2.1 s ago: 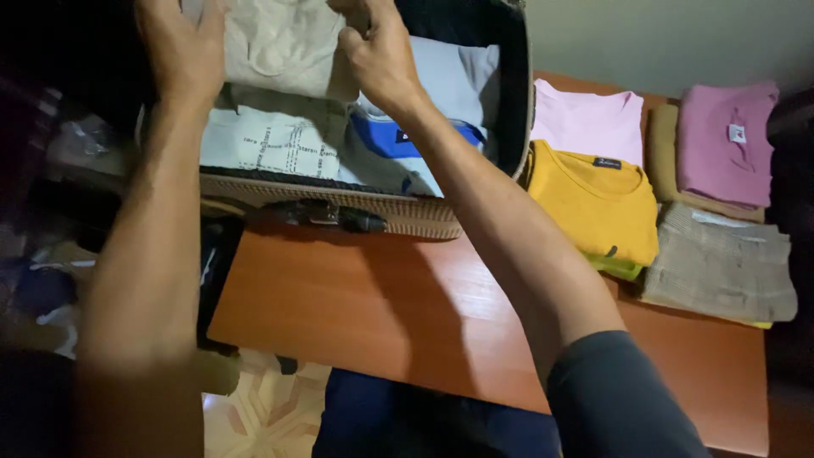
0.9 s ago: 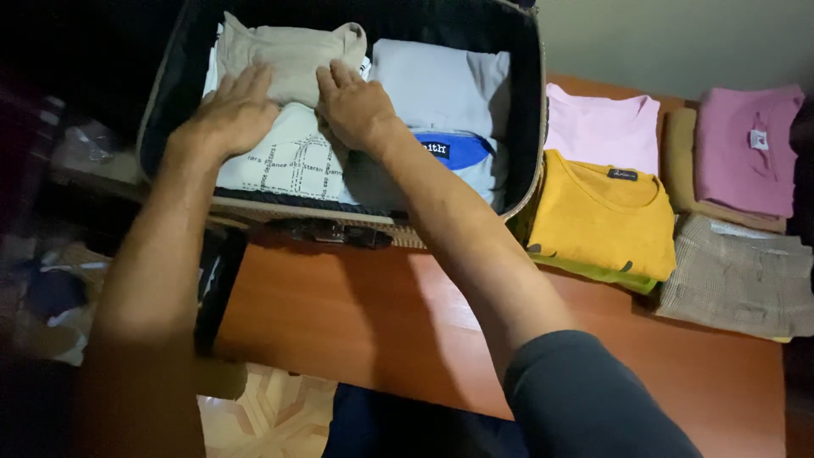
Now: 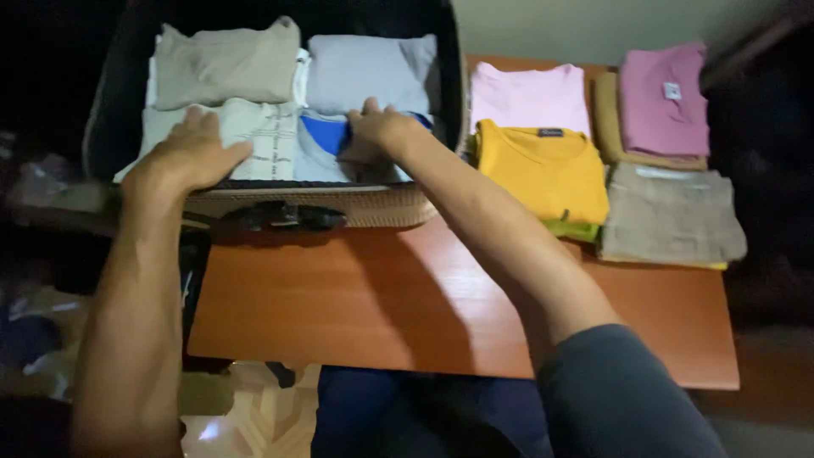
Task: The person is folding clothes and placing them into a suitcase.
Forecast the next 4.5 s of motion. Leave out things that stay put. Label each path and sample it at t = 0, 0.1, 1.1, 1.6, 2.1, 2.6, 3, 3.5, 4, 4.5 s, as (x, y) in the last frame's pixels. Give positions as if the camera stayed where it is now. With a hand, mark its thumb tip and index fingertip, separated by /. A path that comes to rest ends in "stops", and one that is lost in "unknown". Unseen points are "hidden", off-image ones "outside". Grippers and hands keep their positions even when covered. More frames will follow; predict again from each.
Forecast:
folded plaid trousers: (672, 216) (672, 216) (672, 216) (672, 216) (672, 216) (672, 216) (672, 216) (672, 216) (688, 211) (675, 217)
left hand: (252, 148)/(211, 112) (256, 149)/(213, 112) (417, 290)/(386, 243) (431, 302)/(408, 258) (431, 303)/(408, 258) (430, 305)/(407, 261) (428, 306)/(406, 262) (426, 303)/(404, 260) stops
right hand: (345, 162)/(357, 116) (345, 165)/(358, 122) (471, 296)/(477, 265) (473, 296)/(479, 267) (476, 295)/(482, 268) (479, 297)/(483, 272) (523, 272)/(531, 260) (561, 262)/(576, 249) (648, 249)/(664, 224) (563, 235)/(590, 183)

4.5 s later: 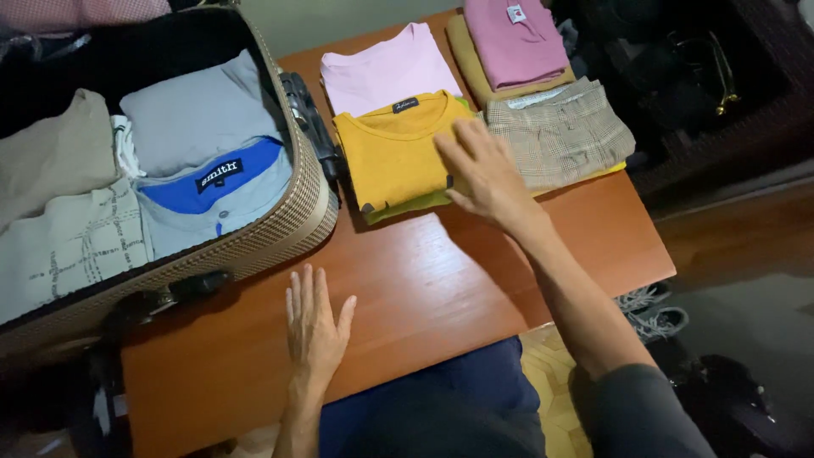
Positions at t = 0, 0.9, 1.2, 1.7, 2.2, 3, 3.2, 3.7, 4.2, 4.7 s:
mustard yellow printed shirt: (404, 153) (402, 137) (384, 221) (371, 281) (374, 283) (370, 275) (346, 295) (358, 304) (349, 293) (355, 292)
left hand: (354, 300)/(318, 269) (337, 294)/(320, 272) (309, 282)/(345, 268) (336, 286)/(323, 255) (339, 295)/(331, 270) (335, 282)/(304, 264) (299, 299)/(283, 306) (328, 327)/(314, 331) (326, 258)/(291, 247) (322, 258)/(307, 249)
right hand: (453, 189)/(449, 130) (451, 157)/(445, 117) (418, 257)/(407, 213) (396, 279)/(399, 233) (405, 270)/(407, 221) (418, 249)/(422, 205) (379, 239)/(364, 209) (356, 273)/(352, 249) (366, 286)/(364, 253) (380, 349)/(366, 321)

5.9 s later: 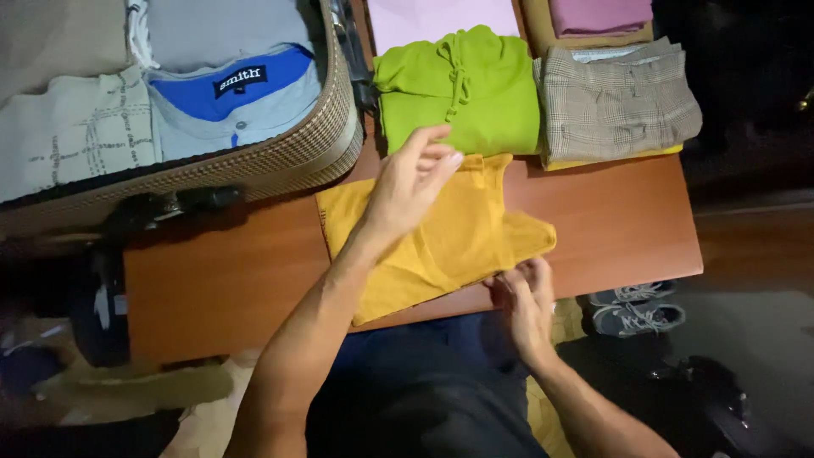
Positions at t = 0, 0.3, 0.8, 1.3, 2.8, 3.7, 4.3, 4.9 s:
mustard yellow printed shirt: (426, 238) (423, 229) (416, 231) (420, 235) (409, 232) (370, 251) (380, 255) (384, 254)
left hand: (456, 161)/(449, 138) (434, 245)/(418, 223) (441, 272)/(440, 250) (366, 246)/(369, 236) (389, 281)/(391, 250) (242, 259)/(197, 256) (230, 285)/(194, 271) (219, 242)/(196, 236)
right hand: (512, 274)/(523, 251) (499, 260)/(507, 227) (496, 206)/(496, 173) (482, 205)/(491, 176) (408, 177)/(417, 165) (426, 232)/(436, 186) (446, 232)/(462, 184) (447, 231)/(463, 183)

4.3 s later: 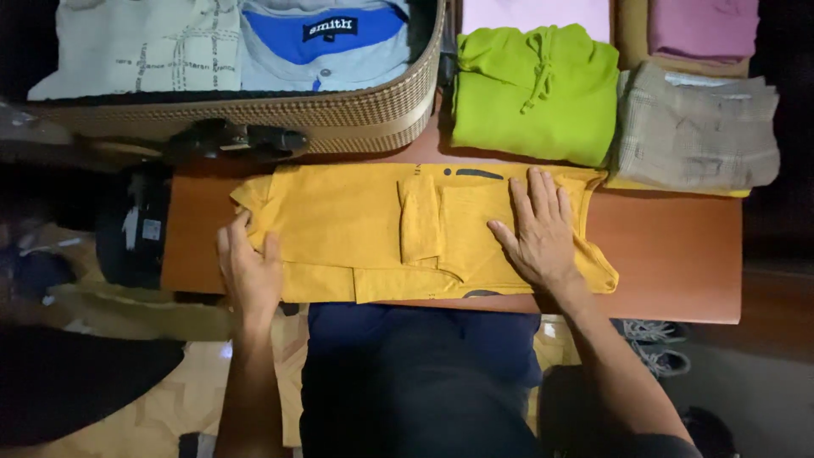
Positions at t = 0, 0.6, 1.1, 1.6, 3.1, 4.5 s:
left hand: (270, 233)/(239, 212) (266, 189)/(244, 178) (447, 239)/(406, 210) (376, 222)/(366, 210) (317, 229)/(272, 198) (273, 216)/(228, 203)
right hand: (492, 224)/(518, 179) (493, 223)/(519, 178) (507, 217)/(529, 178) (504, 217)/(527, 177) (482, 237)/(501, 190) (510, 219)/(548, 173)

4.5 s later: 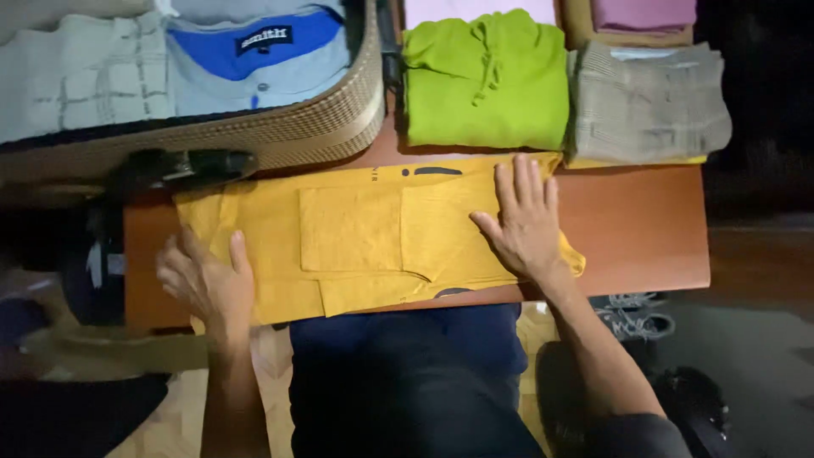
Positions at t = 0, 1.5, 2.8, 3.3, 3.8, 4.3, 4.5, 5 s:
mustard yellow printed shirt: (379, 239) (406, 239) (450, 228) (441, 228) (434, 230) (433, 226) (437, 228) (430, 228)
left hand: (235, 237)/(185, 229) (314, 225)/(298, 207) (391, 225)/(373, 202) (380, 242)/(350, 204) (374, 204)/(360, 185) (368, 192)/(353, 170) (356, 186)/(339, 166) (355, 196)/(332, 172)
right hand: (477, 213)/(508, 163) (454, 222)/(466, 180) (534, 186)/(545, 158) (506, 193)/(530, 153) (483, 268)/(492, 247) (498, 275)/(500, 254) (447, 273)/(466, 260) (466, 265)/(476, 238)

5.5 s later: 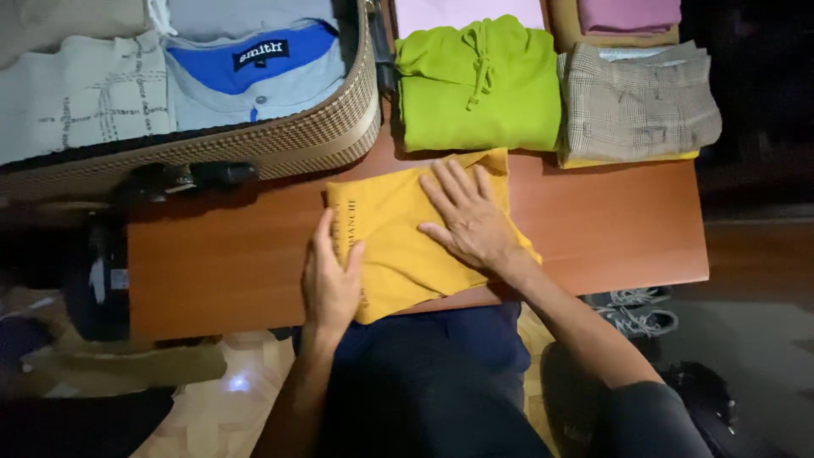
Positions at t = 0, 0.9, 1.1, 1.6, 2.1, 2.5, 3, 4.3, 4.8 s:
mustard yellow printed shirt: (422, 234) (409, 243) (405, 242) (399, 245) (398, 246) (397, 246) (395, 248) (392, 241) (417, 235)
left hand: (365, 243)/(329, 209) (330, 218)/(319, 213) (326, 217)/(312, 212) (329, 205)/(314, 197) (337, 238)/(301, 208) (345, 245)/(301, 207) (339, 254)/(288, 227) (377, 252)/(349, 201) (394, 247)/(377, 217)
right hand: (421, 227)/(427, 175) (472, 160)/(478, 143) (461, 163)/(474, 142) (402, 234)/(409, 182) (413, 243)/(432, 234) (428, 225)/(436, 220) (413, 211)/(412, 184) (407, 232)/(407, 189) (467, 195)/(462, 174)

